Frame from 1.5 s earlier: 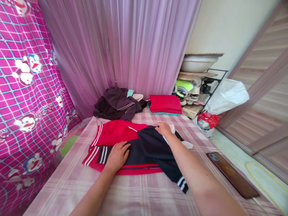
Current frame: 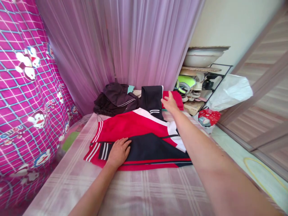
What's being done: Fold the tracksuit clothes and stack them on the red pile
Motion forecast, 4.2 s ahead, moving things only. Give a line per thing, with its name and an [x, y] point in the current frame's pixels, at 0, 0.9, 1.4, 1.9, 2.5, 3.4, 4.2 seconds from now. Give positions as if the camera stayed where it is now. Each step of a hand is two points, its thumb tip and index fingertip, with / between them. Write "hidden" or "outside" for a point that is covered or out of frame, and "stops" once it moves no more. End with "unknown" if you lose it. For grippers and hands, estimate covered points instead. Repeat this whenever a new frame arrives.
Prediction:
right hand: [160, 101]/[165, 92] [156, 109]/[158, 108] [149, 120]/[147, 115] [150, 124]/[149, 120] [162, 118]/[164, 118] [152, 124]/[151, 120] [154, 119]/[154, 115]

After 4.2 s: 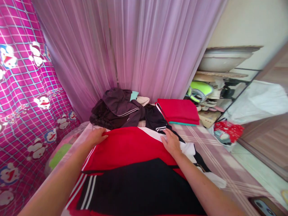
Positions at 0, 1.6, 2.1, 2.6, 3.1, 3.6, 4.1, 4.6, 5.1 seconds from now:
red, navy and white track jacket: [140, 163] [147, 179] [146, 186] [144, 176] [146, 180] [147, 179] [142, 178] stops
left hand: [106, 136]/[105, 135] [95, 148]/[98, 146] [90, 154]/[95, 154] unknown
right hand: [163, 135]/[163, 130] [179, 142]/[181, 145] [195, 172]/[199, 176] [181, 135]/[184, 132] [182, 142]/[177, 138] [180, 137]/[176, 129] [166, 148]/[164, 140] [152, 146]/[152, 138] [160, 146]/[159, 139]

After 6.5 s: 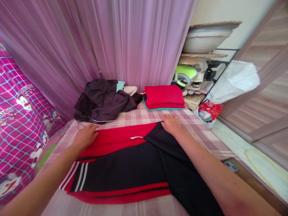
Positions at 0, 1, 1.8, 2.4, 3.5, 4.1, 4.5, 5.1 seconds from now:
red, navy and white track jacket: [133, 157] [137, 157] [143, 170] [143, 169] [138, 160] [136, 159] [137, 161] [135, 159]
left hand: [99, 133]/[100, 128] [133, 157]/[136, 147] [147, 154]/[148, 149] [134, 172]/[137, 166] [150, 149]/[149, 144] [155, 158]/[153, 159] [127, 148]/[128, 141] [100, 140]/[96, 141]
right hand: [160, 122]/[158, 117] [189, 143]/[190, 148] [199, 147]/[191, 145] [198, 149]/[192, 148] [167, 119]/[165, 114] [167, 118]/[166, 116] [149, 130]/[146, 125] [151, 131]/[153, 124]

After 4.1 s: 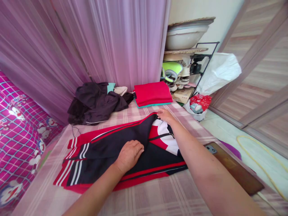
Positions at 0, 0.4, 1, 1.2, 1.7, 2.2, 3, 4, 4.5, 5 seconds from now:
left hand: [143, 150]/[142, 151] [118, 145]/[119, 138] [93, 140]/[90, 141] [89, 136]/[86, 136] [113, 141]/[111, 133] [113, 141]/[111, 133] [123, 151]/[126, 141] [82, 151]/[91, 144] [74, 159]/[84, 158] [95, 135]/[97, 133]
right hand: [156, 113]/[155, 112] [137, 126]/[135, 122] [142, 127]/[144, 121] [142, 127]/[145, 120] [137, 127]/[139, 120] [140, 126]/[140, 120] [138, 143]/[135, 142] [142, 147]/[138, 148] [142, 147]/[138, 145] [155, 120]/[155, 117]

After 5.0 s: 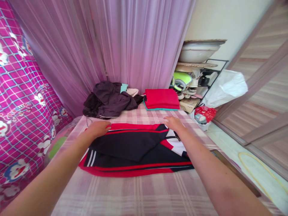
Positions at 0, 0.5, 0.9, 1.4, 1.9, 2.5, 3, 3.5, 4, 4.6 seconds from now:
left hand: [109, 127]/[110, 126] [110, 124]/[108, 125] [111, 130]/[107, 132] [108, 129]/[104, 130] [117, 133]/[117, 127] stops
right hand: [163, 122]/[163, 120] [163, 121]/[164, 122] [166, 127]/[162, 124] [163, 124]/[164, 123] [169, 122]/[165, 120] [171, 119]/[169, 120] [169, 119]/[166, 118] [168, 119]/[166, 118] [145, 125]/[143, 119] [140, 125]/[141, 119]

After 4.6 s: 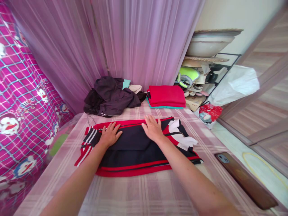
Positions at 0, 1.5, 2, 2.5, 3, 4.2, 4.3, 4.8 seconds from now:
left hand: [121, 131]/[120, 124] [115, 137]/[113, 131] [89, 154]/[89, 148] [80, 159]/[82, 158] [86, 159]/[90, 150] [113, 149]/[111, 140] stops
right hand: [144, 124]/[145, 117] [152, 138]/[152, 130] [150, 143]/[150, 135] [151, 143]/[150, 136] [151, 143]/[150, 136] [150, 128]/[153, 123] [157, 127]/[159, 121] [142, 130]/[145, 122]

